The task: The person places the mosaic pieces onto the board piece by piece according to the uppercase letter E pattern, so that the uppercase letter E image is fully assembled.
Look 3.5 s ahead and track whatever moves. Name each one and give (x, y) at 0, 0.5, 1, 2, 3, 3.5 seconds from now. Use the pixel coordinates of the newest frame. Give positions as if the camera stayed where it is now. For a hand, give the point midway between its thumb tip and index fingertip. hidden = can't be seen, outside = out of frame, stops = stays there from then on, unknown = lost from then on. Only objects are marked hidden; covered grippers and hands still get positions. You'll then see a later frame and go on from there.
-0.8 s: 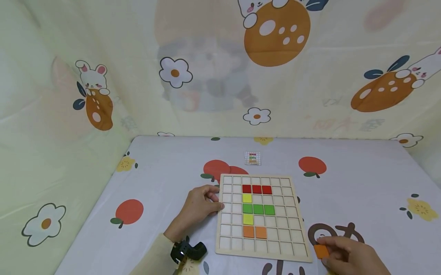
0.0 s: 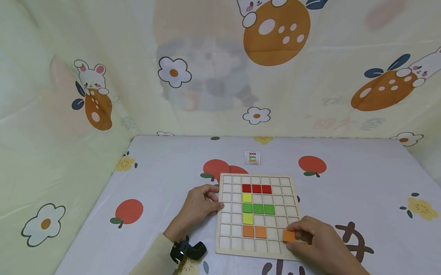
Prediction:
orange square mosaic tile: (289, 236) (274, 232) stops
right hand: (291, 235) (278, 230) (277, 231) (277, 230) (273, 227) unknown

